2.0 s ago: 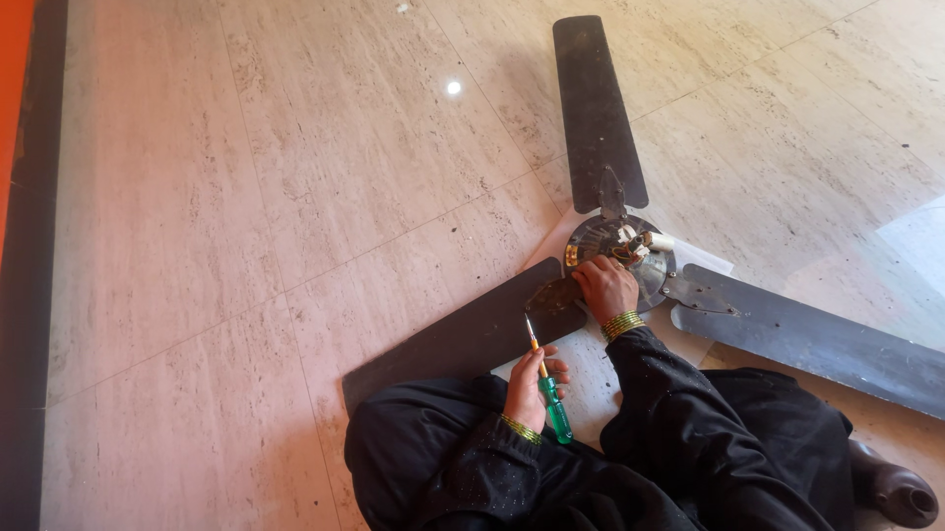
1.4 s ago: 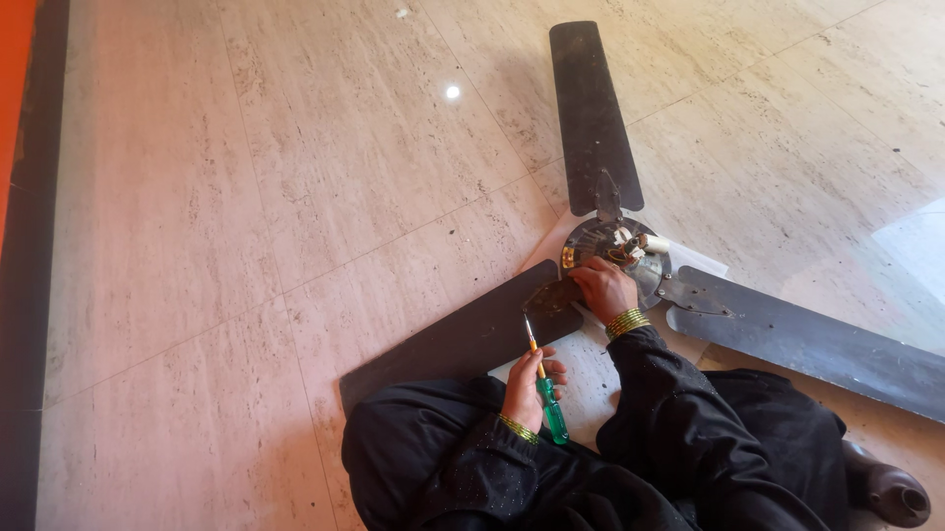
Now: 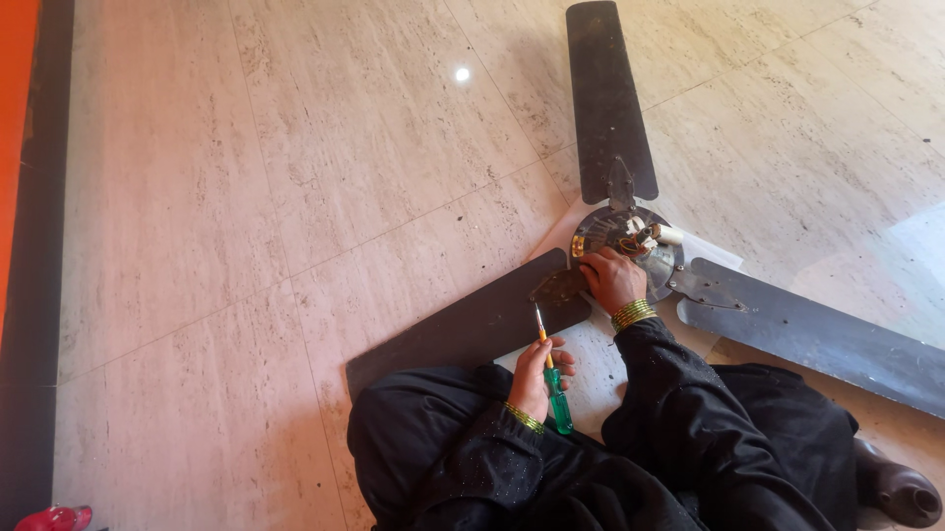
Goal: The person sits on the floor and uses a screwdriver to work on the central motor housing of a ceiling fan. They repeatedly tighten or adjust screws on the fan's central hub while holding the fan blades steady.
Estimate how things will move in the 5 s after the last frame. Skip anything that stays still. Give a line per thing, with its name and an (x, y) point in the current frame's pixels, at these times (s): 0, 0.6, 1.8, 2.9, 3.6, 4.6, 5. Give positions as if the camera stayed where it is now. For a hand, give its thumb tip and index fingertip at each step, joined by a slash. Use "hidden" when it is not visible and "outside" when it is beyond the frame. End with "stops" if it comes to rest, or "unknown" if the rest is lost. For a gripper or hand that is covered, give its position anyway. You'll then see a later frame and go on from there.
right hand: (582, 267)/(583, 260) (594, 270)/(586, 260) (579, 275)/(588, 265) (575, 267)/(587, 269) (577, 271)/(583, 268) (587, 318)/(594, 290) (577, 420)/(581, 396)

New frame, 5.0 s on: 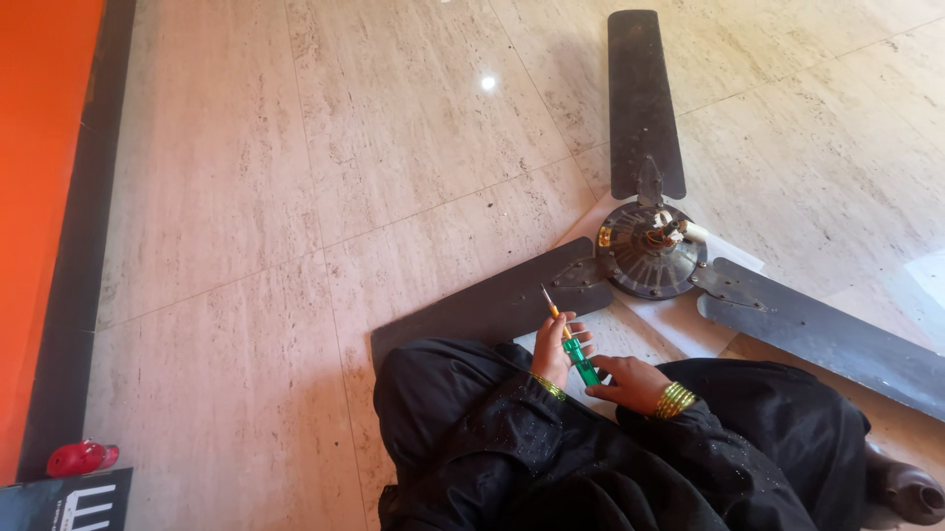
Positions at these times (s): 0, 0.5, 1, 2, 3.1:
green-handled screwdriver: (570, 341) (591, 320) (642, 303) (707, 290) (676, 275)
left hand: (559, 316)/(572, 316) (547, 309)/(559, 308) (577, 315)/(583, 320) (611, 351)/(599, 335) (592, 322)/(574, 305)
right hand: (588, 391)/(592, 372) (620, 335)/(624, 327) (690, 292)/(676, 291) (731, 285)/(718, 284) (679, 279)/(685, 267)

